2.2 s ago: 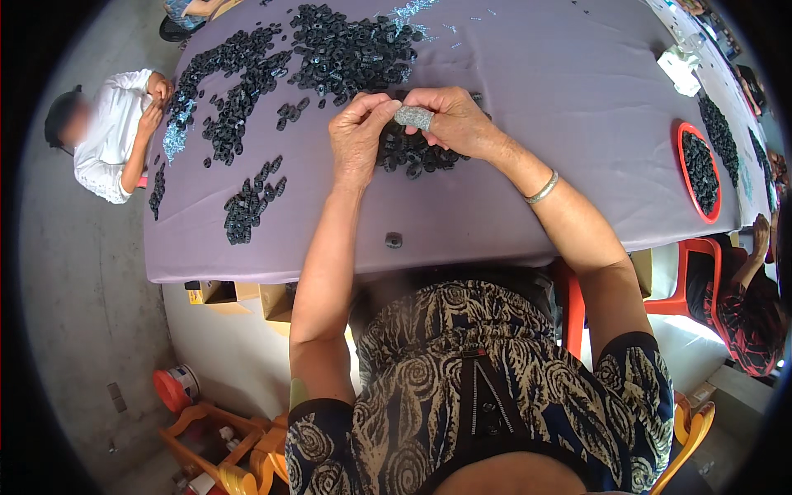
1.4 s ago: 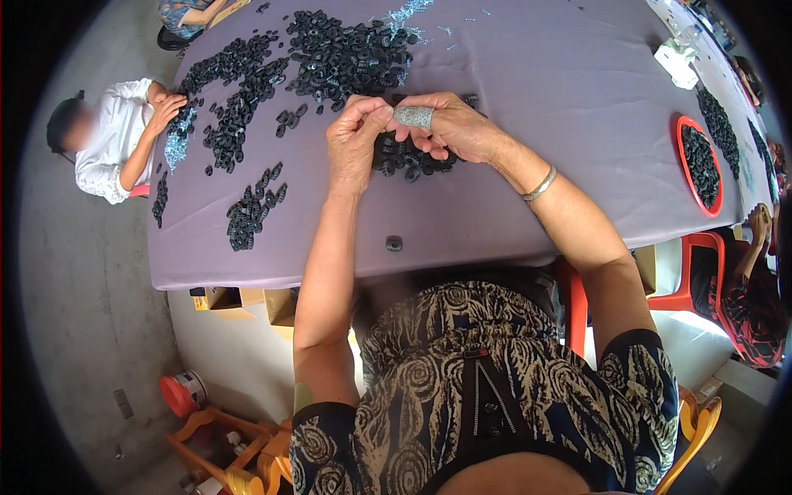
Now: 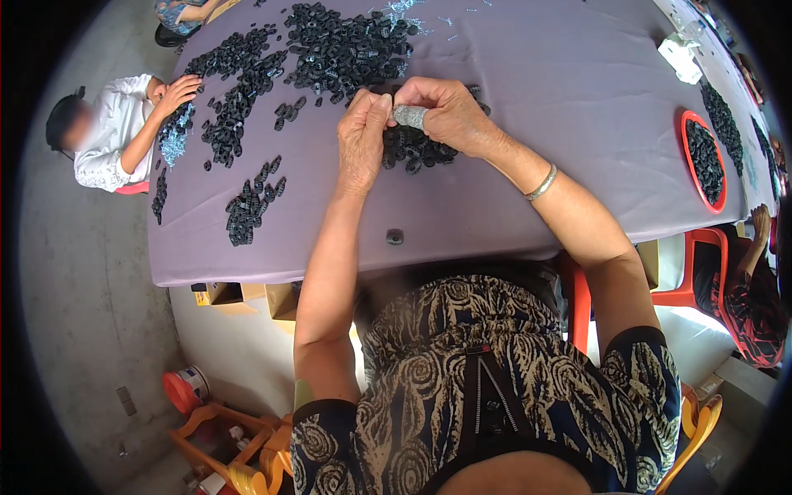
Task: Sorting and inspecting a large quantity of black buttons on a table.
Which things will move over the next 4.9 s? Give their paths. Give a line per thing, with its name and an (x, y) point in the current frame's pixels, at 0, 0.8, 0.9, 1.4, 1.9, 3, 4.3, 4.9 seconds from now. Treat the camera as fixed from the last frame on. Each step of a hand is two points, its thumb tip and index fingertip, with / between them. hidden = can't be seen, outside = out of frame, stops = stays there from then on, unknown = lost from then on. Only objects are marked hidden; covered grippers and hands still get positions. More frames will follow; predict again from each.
left hand: (388, 99)/(389, 118) (387, 106)/(386, 114) (394, 120)/(392, 122) (375, 130)/(372, 122) (384, 121)/(383, 110) (370, 114)/(373, 105) (409, 121)/(405, 98) (406, 119)/(402, 97)
right hand: (401, 111)/(395, 113) (422, 111)/(428, 113) (426, 127)/(430, 126) (431, 104)/(419, 100) (426, 108)/(415, 104) (414, 101)/(406, 99) (423, 113)/(421, 115) (426, 124)/(423, 132)

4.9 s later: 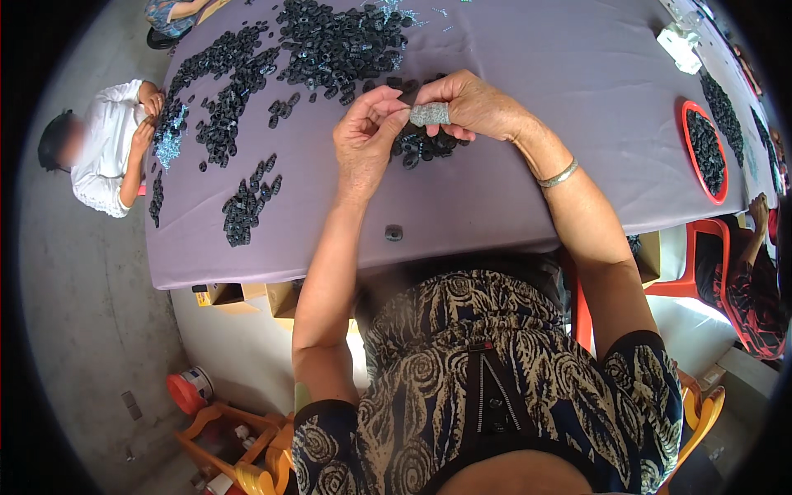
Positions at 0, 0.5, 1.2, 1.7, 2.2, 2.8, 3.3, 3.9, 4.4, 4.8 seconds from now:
black oval button: (394, 233) (394, 233) (394, 233) (394, 233) (395, 235) (394, 185) (403, 146) (406, 158) (413, 157) (412, 157)
left hand: (403, 112)/(399, 90) (400, 112)/(400, 93) (413, 119)/(412, 98) (405, 197)/(402, 177) (396, 241)/(398, 223) (394, 191)/(394, 172) (403, 153)/(400, 135) (406, 164)/(405, 148) (411, 163)/(410, 147) unknown
right hand: (424, 117)/(421, 125) (435, 120)/(439, 119) (462, 107)/(470, 109) (460, 79)/(458, 83) (467, 80)/(455, 83) (456, 79)/(453, 81) (451, 81)/(450, 85) (453, 104)/(456, 104) (467, 135)/(468, 127) (455, 126)/(455, 120)

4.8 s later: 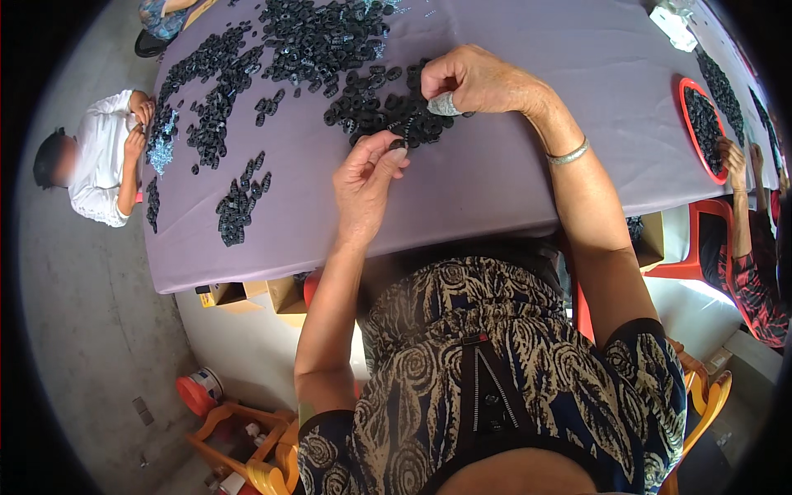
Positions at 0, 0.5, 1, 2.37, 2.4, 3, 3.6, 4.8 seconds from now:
right hand: (441, 110)/(441, 105) (408, 137)/(412, 129) (413, 137)/(415, 130) (445, 137)/(442, 132) (444, 137)/(441, 133) (429, 121)/(425, 116) (399, 118)/(391, 114) (395, 137)/(403, 128)

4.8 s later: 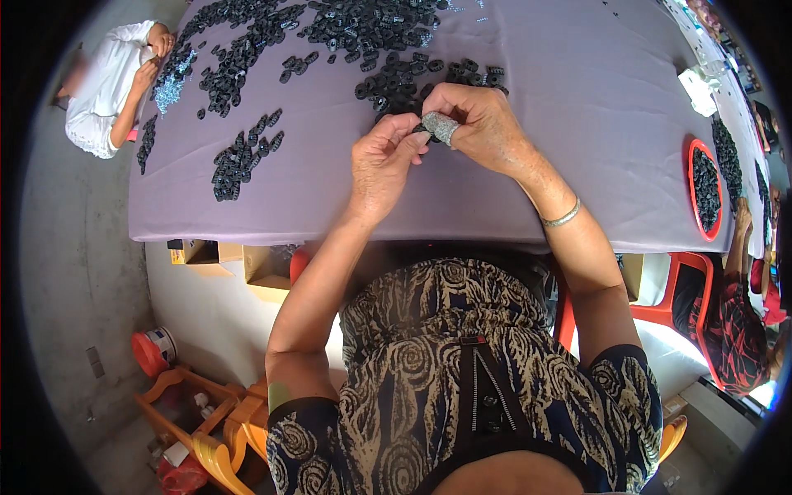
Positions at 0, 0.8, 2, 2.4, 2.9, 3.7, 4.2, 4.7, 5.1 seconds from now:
left hand: (420, 136)/(421, 121) (426, 135)/(427, 121) (420, 134)/(423, 120) (431, 139)/(432, 121) (445, 146)/(447, 126) (289, 125)/(276, 111) (276, 116)/(271, 112) (263, 145)/(198, 151) (281, 134)/(228, 121)
right hand: (426, 125)/(435, 118) (442, 121)/(435, 117) (439, 111)/(432, 117) (430, 110)/(447, 146) (438, 121)/(453, 148) (502, 57)/(495, 96) (495, 69)/(490, 99) stops

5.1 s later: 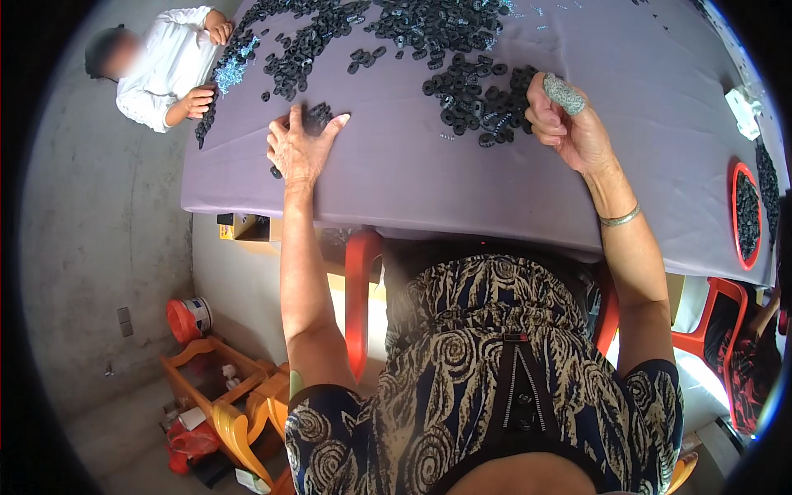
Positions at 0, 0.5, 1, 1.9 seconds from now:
small pile of black buttons: (309, 126) (321, 121) (308, 143) (314, 124)
left hand: (347, 122)/(293, 106) (339, 128)/(324, 113) (330, 157)/(292, 130) (346, 128)/(324, 109)

